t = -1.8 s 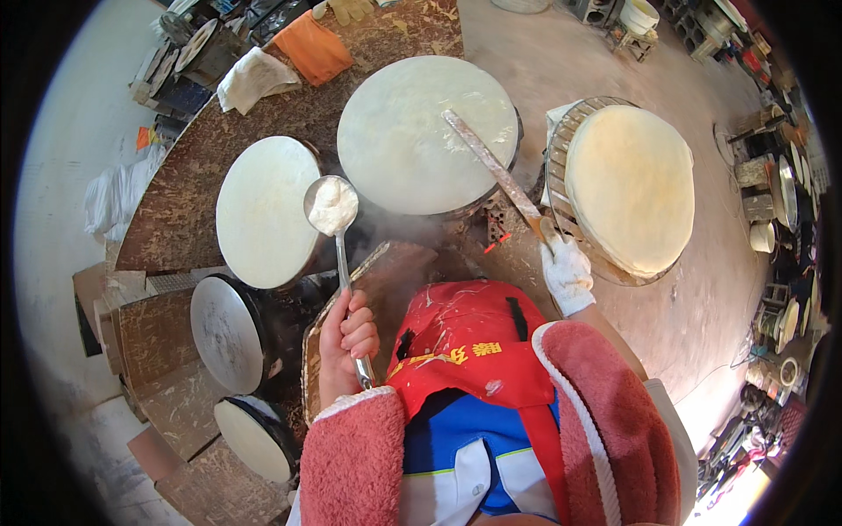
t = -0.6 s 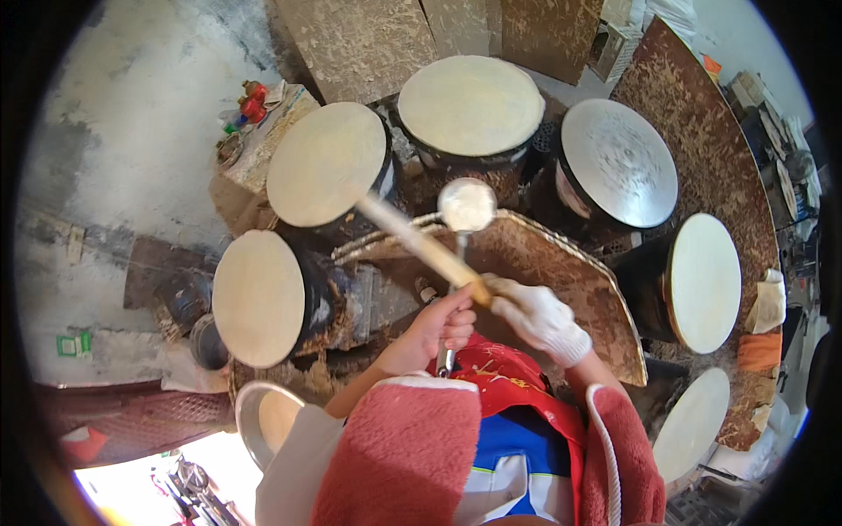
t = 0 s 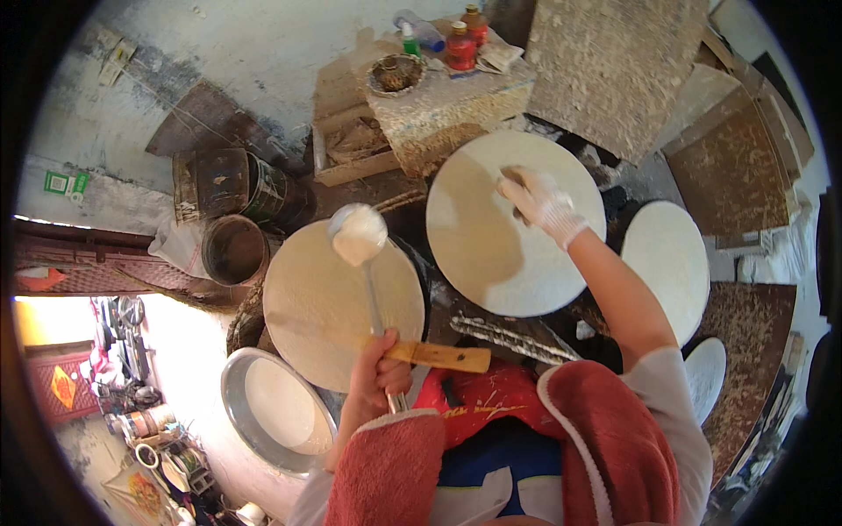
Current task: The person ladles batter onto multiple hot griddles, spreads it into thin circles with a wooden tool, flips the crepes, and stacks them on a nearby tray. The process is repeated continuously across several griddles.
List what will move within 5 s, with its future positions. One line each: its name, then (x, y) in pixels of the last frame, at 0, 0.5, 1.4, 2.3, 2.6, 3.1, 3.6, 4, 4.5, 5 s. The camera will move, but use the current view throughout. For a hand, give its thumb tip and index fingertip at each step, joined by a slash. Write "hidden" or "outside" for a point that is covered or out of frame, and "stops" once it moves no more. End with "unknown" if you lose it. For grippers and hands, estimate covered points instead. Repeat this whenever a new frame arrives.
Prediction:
metal ladle: (367, 274) (312, 292) (514, 208) (708, 345) (701, 329) (704, 331) (703, 338) (696, 338) (711, 354) (714, 353)
long flat wooden spreader: (388, 348) (339, 358) (488, 289) (685, 398) (677, 387) (678, 384) (676, 386) (667, 388) (687, 401) (691, 402)
beige wiping rag: (500, 54) (501, 57) (700, 260) (705, 368) (712, 394) (701, 415) (688, 410) (691, 424) (684, 408) (675, 397)
left hand: (386, 330)/(382, 352) (338, 347)/(339, 362) (493, 274)/(500, 284) (691, 384)/(688, 389) (683, 372)/(680, 377) (685, 370)/(681, 375) (683, 372)/(681, 377) (673, 373)/(673, 379) (689, 389)/(692, 392) (693, 387)/(697, 393)
right hand: (503, 182)/(504, 180) (516, 62)/(532, 74) (702, 260)/(695, 248) (695, 368)/(692, 372) (705, 386)/(703, 391) (692, 406)/(686, 409) (678, 413)/(673, 413) (679, 419)/(672, 420) (680, 404)/(676, 405) (672, 396)/(668, 395)

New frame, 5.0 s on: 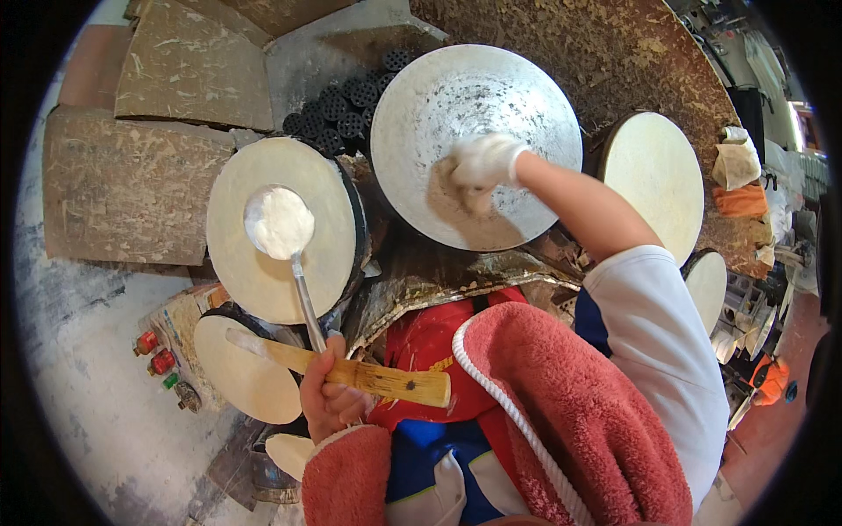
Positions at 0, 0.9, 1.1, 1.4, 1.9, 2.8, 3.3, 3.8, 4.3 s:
metal ladle: (297, 267) (294, 270) (296, 262) (294, 271) (297, 285) (249, 423) (239, 453) (232, 444) (236, 406)
long flat wooden spreader: (337, 370) (336, 369) (335, 364) (339, 368) (348, 377) (290, 449) (267, 471) (261, 466) (283, 449)
beige wiping rag: (470, 184) (421, 138) (486, 150) (486, 87) (549, 118) (229, 385) (180, 394) (177, 393) (252, 362)
left hand: (320, 354)/(338, 337) (327, 350)/(327, 362) (323, 346)/(328, 343) (325, 348)/(334, 349) (335, 361)/(335, 376) (282, 439)/(291, 452) (261, 462)/(270, 472) (256, 456)/(262, 465) (270, 442)/(276, 452)
right hand: (478, 172)/(480, 171) (427, 143)/(430, 133) (483, 158)/(483, 155) (494, 110)/(495, 108) (542, 112)/(538, 110) (263, 332)/(256, 327) (185, 369)/(180, 366) (181, 370)/(181, 358) (316, 290)/(299, 263)

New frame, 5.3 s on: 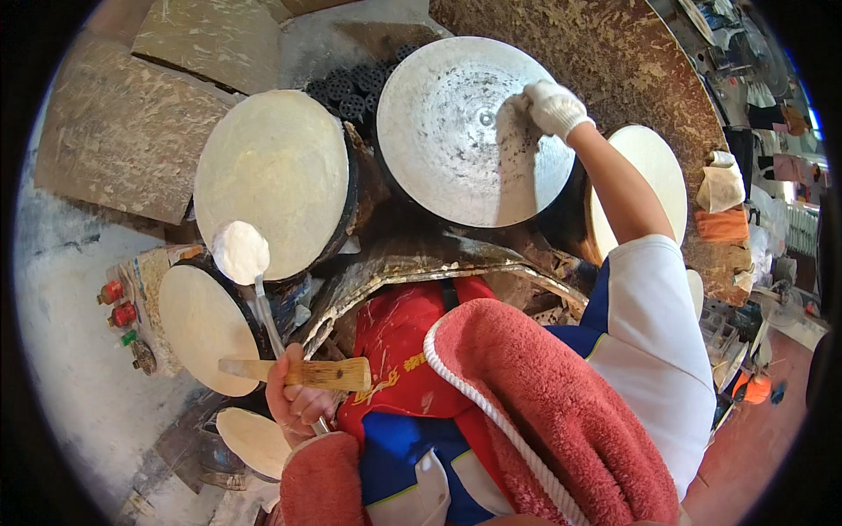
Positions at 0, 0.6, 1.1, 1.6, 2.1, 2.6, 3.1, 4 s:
metal ladle: (261, 291) (247, 288) (238, 324) (212, 400) (204, 440) (219, 453) (314, 525) (398, 521)
long flat wooden spreader: (296, 372) (292, 376) (295, 393) (250, 428) (231, 462) (249, 467) (255, 476) (358, 502)
beige wiping rag: (535, 109) (462, 148) (410, 118) (241, 303) (126, 280) (123, 305) stops
left hand: (279, 356)/(280, 365) (274, 358)/(277, 364) (278, 380)/(280, 398) (242, 417)/(254, 433) (226, 454)/(234, 463) (241, 457)/(251, 467) (345, 524)/(356, 525) (409, 518)/(416, 519)
right hand: (525, 115)/(526, 113) (469, 149)/(457, 150) (416, 114)/(417, 117) (254, 274)/(258, 261) (130, 277)/(131, 266) (180, 402)/(182, 392) (285, 467)/(267, 465) (365, 499)/(368, 492)

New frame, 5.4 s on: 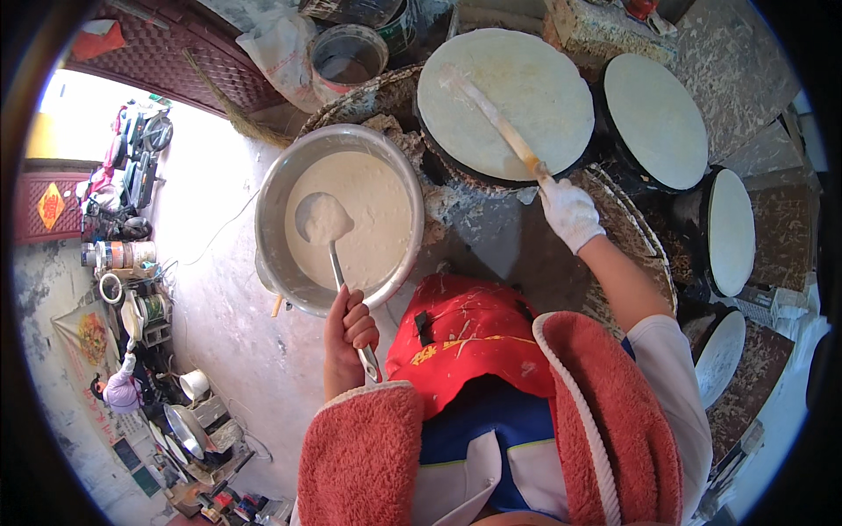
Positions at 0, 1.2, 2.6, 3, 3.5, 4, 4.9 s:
metal ladle: (333, 254) (328, 264) (282, 236) (183, 221) (388, 244) (660, 311) (749, 350)
long flat wooden spreader: (507, 131) (524, 118) (353, 243) (295, 155) (627, 205) (669, 370) (695, 368)
left hand: (343, 287)/(343, 309) (336, 296)/(335, 317) (283, 254)/(283, 281) (233, 279)/(242, 310) (383, 321)/(373, 348) (627, 324)/(612, 337) (739, 343)/(741, 341)
right hand: (542, 194)/(540, 168) (572, 192)/(555, 158) (435, 309)/(421, 270) (454, 257)/(430, 219) (598, 326)/(611, 303) (617, 390)/(617, 386) (675, 361)/(666, 358)

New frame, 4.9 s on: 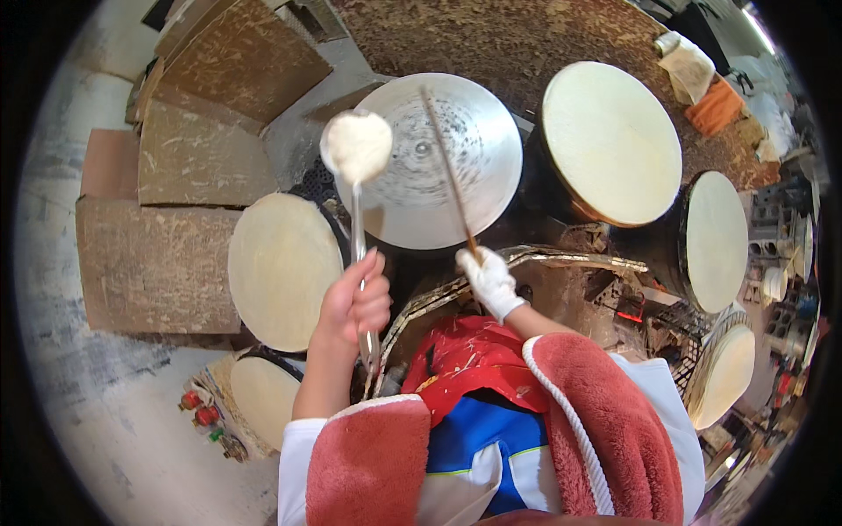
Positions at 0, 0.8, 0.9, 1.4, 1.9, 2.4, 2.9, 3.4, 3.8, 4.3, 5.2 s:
metal ladle: (357, 199) (302, 95) (319, 97) (274, 179) (234, 257) (236, 286) (244, 308) (264, 341) (293, 379) (278, 357) (246, 415)
long flat wooden spreader: (451, 179) (472, 126) (449, 118) (447, 128) (452, 125) (457, 114) (441, 100) (410, 111) (414, 167) (435, 225) (422, 206)
left hand: (366, 252)/(361, 277) (351, 145)/(357, 168) (344, 144)/(345, 168) (306, 237)/(307, 262) (276, 301)/(287, 328) (280, 321)/(293, 345) (293, 338)/(310, 359) (314, 368)/(335, 384) (345, 399)/(367, 414) (328, 386)/(345, 405) (281, 434)/(293, 450)
right hand: (462, 251)/(466, 257) (469, 188)/(471, 181) (456, 178)/(459, 173) (455, 194)/(460, 183) (465, 185)/(474, 174) (488, 169)/(489, 157) (486, 143)/(482, 134) (473, 135)/(463, 126) (489, 156)/(470, 146) (527, 239)/(515, 226) (419, 275)/(410, 281)

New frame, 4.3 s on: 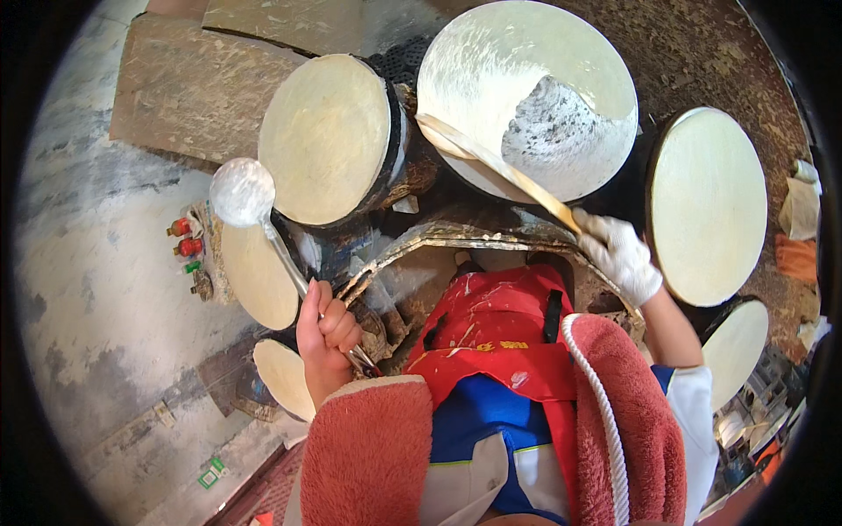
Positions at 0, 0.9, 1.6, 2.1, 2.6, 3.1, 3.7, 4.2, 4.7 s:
metal ladle: (271, 233) (220, 271) (218, 259) (224, 251) (249, 246) (286, 241) (319, 248) (360, 162) (454, 148)
long flat wooden spreader: (501, 168) (500, 143) (441, 136) (528, 163) (571, 165) (597, 168) (619, 94) (569, 139) (554, 126)
left hand: (309, 282)/(316, 310) (246, 302)/(250, 322) (243, 292)/(245, 314) (250, 287)/(252, 311) unknown
right hand: (582, 240)/(578, 219) (457, 208)/(445, 207) (450, 207)/(435, 212) (494, 225)/(472, 229) (555, 244)/(534, 247) (603, 253)/(580, 267) (620, 168)/(606, 181) (562, 226)/(558, 224) (551, 214)/(555, 212)

